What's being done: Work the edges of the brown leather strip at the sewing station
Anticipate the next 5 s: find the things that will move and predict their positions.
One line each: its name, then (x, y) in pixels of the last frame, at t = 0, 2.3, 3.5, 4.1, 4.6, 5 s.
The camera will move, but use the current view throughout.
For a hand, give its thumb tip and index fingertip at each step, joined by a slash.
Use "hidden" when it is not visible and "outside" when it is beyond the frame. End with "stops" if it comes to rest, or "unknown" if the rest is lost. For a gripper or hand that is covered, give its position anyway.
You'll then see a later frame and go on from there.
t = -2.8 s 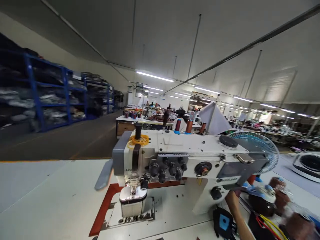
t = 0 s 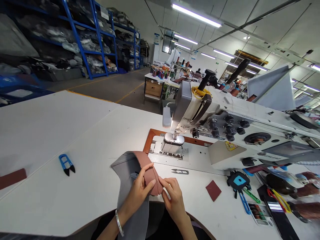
brown leather strip with grey backing: (139, 172) (134, 165) (148, 168) (147, 169) (153, 168) (153, 169)
awl with dark wooden handle: (238, 71) (236, 72) (183, 174) (181, 174) (173, 176) (191, 178)
left hand: (155, 178)/(152, 163) (146, 175)/(134, 164) (160, 177)/(152, 183) (159, 179)/(150, 185) (164, 182)/(161, 187) (164, 181)/(158, 188)
right hand: (165, 189)/(159, 178) (225, 80)/(227, 85) (173, 171)/(172, 177) (172, 173)/(171, 178) (168, 171)/(167, 179) (183, 175)/(180, 181)

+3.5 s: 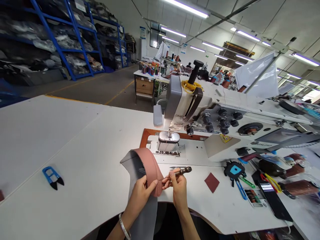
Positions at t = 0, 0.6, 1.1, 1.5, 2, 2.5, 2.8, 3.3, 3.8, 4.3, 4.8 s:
brown leather strip with grey backing: (144, 171) (143, 171) (149, 170) (150, 170) (150, 169) (152, 168) (153, 167) (152, 170) stops
awl with dark wooden handle: (181, 172) (178, 173) (171, 175) (189, 175) (230, 194) (229, 191) (229, 190) (231, 198) (185, 192) (183, 192) (181, 192)
left hand: (157, 178)/(149, 185) (157, 180)/(148, 188) (162, 183)/(160, 188) (162, 182)/(157, 190) (163, 184)/(157, 187) (163, 184)/(156, 185) (166, 184)/(160, 181) (165, 183)/(161, 186) (164, 184)/(161, 187) (163, 184)/(159, 189) (162, 184)/(157, 189)
right hand: (171, 170)/(169, 176) (169, 172)/(169, 177) (165, 171)/(166, 179) (180, 173)/(178, 178) (221, 185)/(217, 188) (223, 182)/(216, 186) (221, 181)/(216, 185) (219, 186)/(214, 188) (173, 186)/(170, 193) (171, 186)/(168, 193) (170, 186)/(168, 193)

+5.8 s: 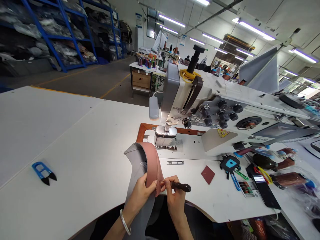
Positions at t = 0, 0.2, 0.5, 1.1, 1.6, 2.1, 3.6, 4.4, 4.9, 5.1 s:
awl with dark wooden handle: (178, 186) (178, 185) (177, 185) (179, 185) (176, 184) (182, 178) (183, 174) (227, 182) (222, 180) (223, 180)
right hand: (167, 179)/(164, 186) (166, 179)/(163, 185) (166, 179)/(163, 184) (167, 178)/(163, 184) (164, 179)/(162, 185) (170, 174)/(167, 181) (176, 171)/(173, 179) (220, 175)/(216, 179) (215, 174)/(211, 177) (216, 174)/(211, 177)

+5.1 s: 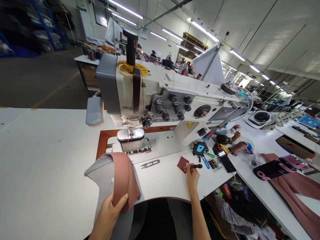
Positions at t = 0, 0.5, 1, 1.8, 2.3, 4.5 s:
brown leather strip with grey backing: (118, 179) (116, 182) (112, 184) (112, 186) (111, 186) hidden
awl with dark wooden handle: (194, 167) (189, 171) (150, 186) (146, 187) (146, 186) (180, 41)
left hand: (128, 191)/(127, 188) (127, 193)/(130, 189) (125, 196)/(128, 194) (124, 197)/(124, 200) (127, 195)/(127, 197) unknown
right hand: (188, 163)/(186, 167) (179, 169)/(177, 172) (137, 187)/(135, 195) (132, 190)/(132, 198) (132, 190)/(132, 199) (161, 55)/(165, 67)

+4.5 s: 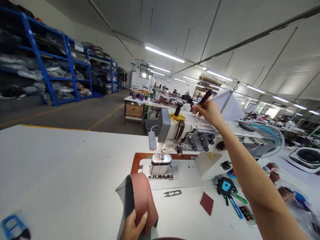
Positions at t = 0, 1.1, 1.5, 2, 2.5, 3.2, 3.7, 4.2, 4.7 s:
brown leather strip with grey backing: hidden (131, 202) (124, 202) (115, 211) (124, 213) (122, 214) (121, 214) (123, 215) (123, 215)
right hand: (193, 108)/(194, 113) (154, 223)/(146, 210) (148, 209)/(141, 208) (143, 194)/(142, 198) (145, 189)/(146, 193) (139, 220)/(143, 223) (144, 226)/(145, 226) (149, 207)/(146, 209) (143, 215)/(143, 214)

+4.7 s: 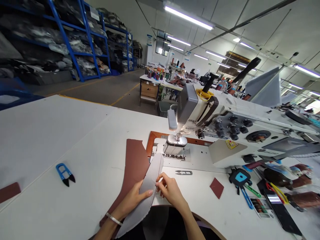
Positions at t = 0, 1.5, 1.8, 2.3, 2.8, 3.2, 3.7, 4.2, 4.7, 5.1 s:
brown leather strip with grey backing: (140, 180) (140, 179) (140, 180) (141, 180) (143, 180) (143, 181) (140, 182) (143, 185) (136, 190) (130, 192)
left hand: (154, 189)/(154, 181) (154, 191)/(155, 185) (154, 190)/(155, 184) (155, 191)/(156, 185) (156, 192)/(158, 186) (156, 192)/(157, 187) (152, 190)/(153, 174) (159, 192)/(160, 193) (150, 189)/(148, 190) (145, 183)/(147, 187)
right hand: (157, 183)/(157, 183) (184, 200)/(184, 204) (175, 195)/(176, 201) (159, 186)/(162, 186) (163, 187)/(163, 189) (166, 192)/(162, 191) (164, 191)/(162, 188) (163, 190)/(160, 194) (152, 195)/(149, 199) (150, 179)/(147, 180)

